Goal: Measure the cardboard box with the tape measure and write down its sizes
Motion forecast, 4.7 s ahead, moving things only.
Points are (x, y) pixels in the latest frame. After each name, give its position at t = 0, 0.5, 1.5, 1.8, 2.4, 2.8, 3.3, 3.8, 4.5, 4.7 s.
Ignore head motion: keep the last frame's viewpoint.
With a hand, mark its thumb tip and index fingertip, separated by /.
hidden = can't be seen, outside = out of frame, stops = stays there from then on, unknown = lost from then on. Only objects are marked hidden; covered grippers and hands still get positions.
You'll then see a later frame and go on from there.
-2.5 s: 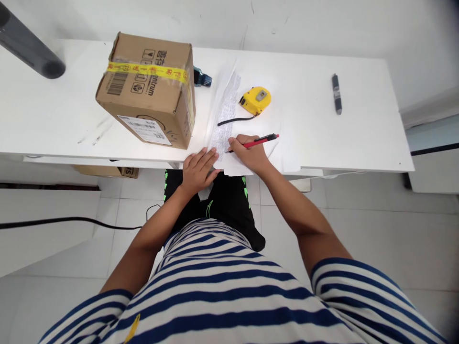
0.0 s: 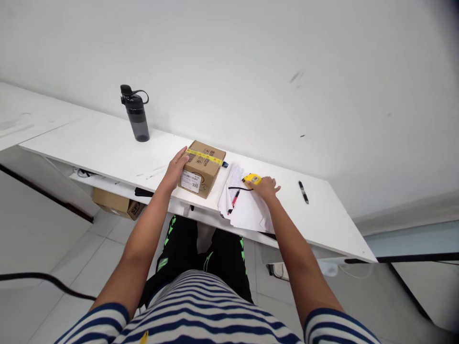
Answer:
yellow tape measure: (252, 179) (253, 127) (245, 164) (247, 165) (244, 164) (244, 166) (239, 172) (237, 175) (229, 178) (228, 178)
right hand: (247, 182)/(259, 180) (241, 136)/(256, 123) (238, 173)/(247, 163) (241, 174)/(250, 164) (237, 173)/(247, 163) (237, 174)/(247, 165) (233, 180)/(244, 173) (230, 182)/(240, 178) (222, 184)/(230, 172) (221, 183)/(228, 173)

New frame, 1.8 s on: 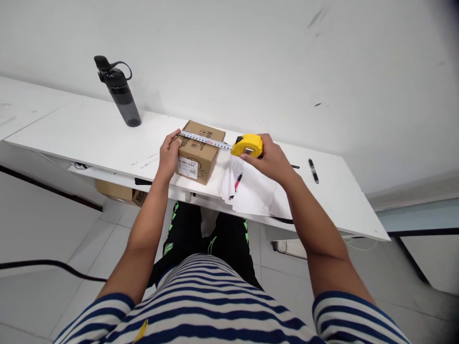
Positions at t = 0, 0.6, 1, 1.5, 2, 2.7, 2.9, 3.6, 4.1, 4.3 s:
brown cardboard box: (200, 152) (200, 152) (200, 152) (200, 152) (200, 152) (201, 152) (200, 151) (185, 146) (196, 153) (199, 155)
yellow tape measure: (247, 146) (244, 146) (244, 147) (239, 155) (237, 158) (228, 161) (227, 162) (213, 144) (213, 134) (201, 137)
left hand: (180, 138)/(181, 131) (180, 139)/(180, 131) (181, 139)/(180, 130) (181, 140)/(181, 131) (181, 138)/(180, 131) (180, 138)/(180, 131) (179, 138)/(180, 131) (156, 135)/(161, 129) (175, 137)/(178, 131) (179, 138)/(181, 132)
right hand: (241, 157)/(251, 144) (236, 156)/(248, 144) (236, 157)/(248, 146) (232, 164)/(244, 155) (229, 167)/(241, 161) (220, 170)/(229, 155) (220, 168)/(228, 157) (206, 153)/(215, 136) (208, 138)/(208, 121) (197, 139)/(196, 125)

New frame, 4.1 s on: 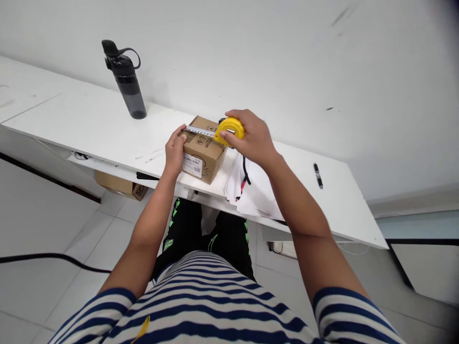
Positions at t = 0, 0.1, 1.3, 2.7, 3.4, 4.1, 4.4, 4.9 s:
brown cardboard box: (204, 150) (206, 152) (208, 155) (215, 156) (209, 159) (214, 152) (216, 152) (211, 158)
yellow tape measure: (229, 131) (215, 133) (217, 112) (201, 122) (215, 132) (250, 149) (256, 156) (223, 136)
right hand: (221, 135)/(221, 117) (208, 136)/(207, 121) (210, 116)/(215, 101) (199, 130)/(194, 112) (211, 142)/(211, 125) (241, 161)/(243, 142) (247, 167)/(253, 143) (218, 141)/(219, 120)

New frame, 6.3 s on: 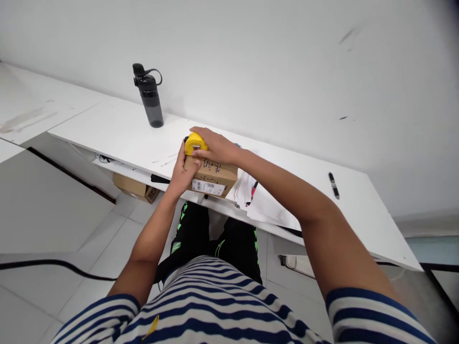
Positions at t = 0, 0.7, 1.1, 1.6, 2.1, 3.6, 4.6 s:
brown cardboard box: (213, 173) (211, 169) (210, 165) (211, 167) (213, 174) (209, 149) (209, 149)
yellow tape measure: (196, 145) (249, 154) (254, 157) (254, 157) (208, 147) (241, 200) (239, 202)
red and black pen: (253, 190) (253, 190) (253, 190) (253, 190) (253, 190) (251, 189) (278, 185)
left hand: (199, 161)/(186, 140) (199, 162)/(191, 145) (200, 161)/(191, 142) (198, 164)/(192, 146) (199, 161)/(190, 146) (248, 213)/(246, 199) (246, 213)/(240, 203)
right hand: (194, 154)/(186, 133) (246, 166)/(239, 151) (252, 168)/(247, 152) (251, 168)/(247, 151) (202, 156)/(198, 135) (262, 187)/(255, 181) (260, 179)/(267, 190)

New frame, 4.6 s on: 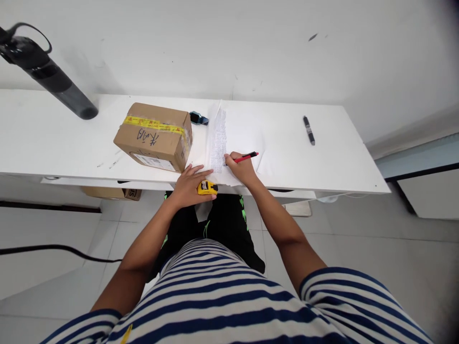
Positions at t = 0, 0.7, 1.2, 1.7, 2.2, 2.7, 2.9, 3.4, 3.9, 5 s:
brown cardboard box: (154, 137) (154, 137) (154, 137) (154, 137) (154, 137) (154, 137) (154, 137) (162, 150) (157, 146) (181, 145)
yellow tape measure: (207, 187) (208, 189) (207, 188) (208, 188) (208, 187) (185, 200) (155, 181) (116, 112) (176, 125) (154, 87)
red and black pen: (243, 158) (245, 159) (245, 159) (247, 157) (249, 156) (225, 160) (225, 165) stops
left hand: (216, 198)/(210, 187) (216, 199)/(212, 186) (216, 200)/(211, 188) (216, 199)/(214, 181) (216, 197)/(214, 176) (197, 220)/(196, 189) (135, 218)/(129, 151) (134, 142)/(110, 120) (133, 141)/(125, 126) (145, 130)/(127, 120)
right hand: (224, 156)/(234, 166) (224, 157)/(233, 167) (225, 157)/(234, 166) (229, 155)/(236, 166) (232, 153)/(235, 165) (226, 160)/(222, 141) (164, 204)/(165, 154) (116, 122)/(120, 105) (177, 139)/(181, 120) (148, 95)/(157, 80)

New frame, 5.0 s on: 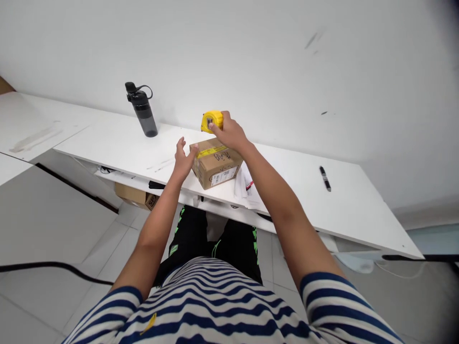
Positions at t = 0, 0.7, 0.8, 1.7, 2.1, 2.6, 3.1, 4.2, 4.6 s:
brown cardboard box: (216, 162) (214, 169) (214, 169) (218, 165) (220, 163) (220, 163) (215, 170) (198, 176) (198, 177)
yellow tape measure: (212, 121) (211, 135) (212, 135) (244, 169) (248, 174) (245, 171) (209, 140) (181, 145) (180, 148)
left hand: (198, 145)/(186, 138) (206, 151)/(204, 141) (205, 151)/(204, 142) (207, 152)/(208, 145) (207, 151)/(208, 145) (207, 151)/(208, 144) (205, 151)/(205, 143) (183, 171)/(168, 152) (183, 169)/(169, 150)
right hand: (208, 125)/(214, 118) (209, 140)/(215, 130) (209, 138)/(216, 128) (240, 177)/(249, 160) (244, 182)/(251, 166) (239, 180)/(250, 163) (206, 147)/(214, 138) (181, 153)/(181, 135) (180, 156)/(181, 139)

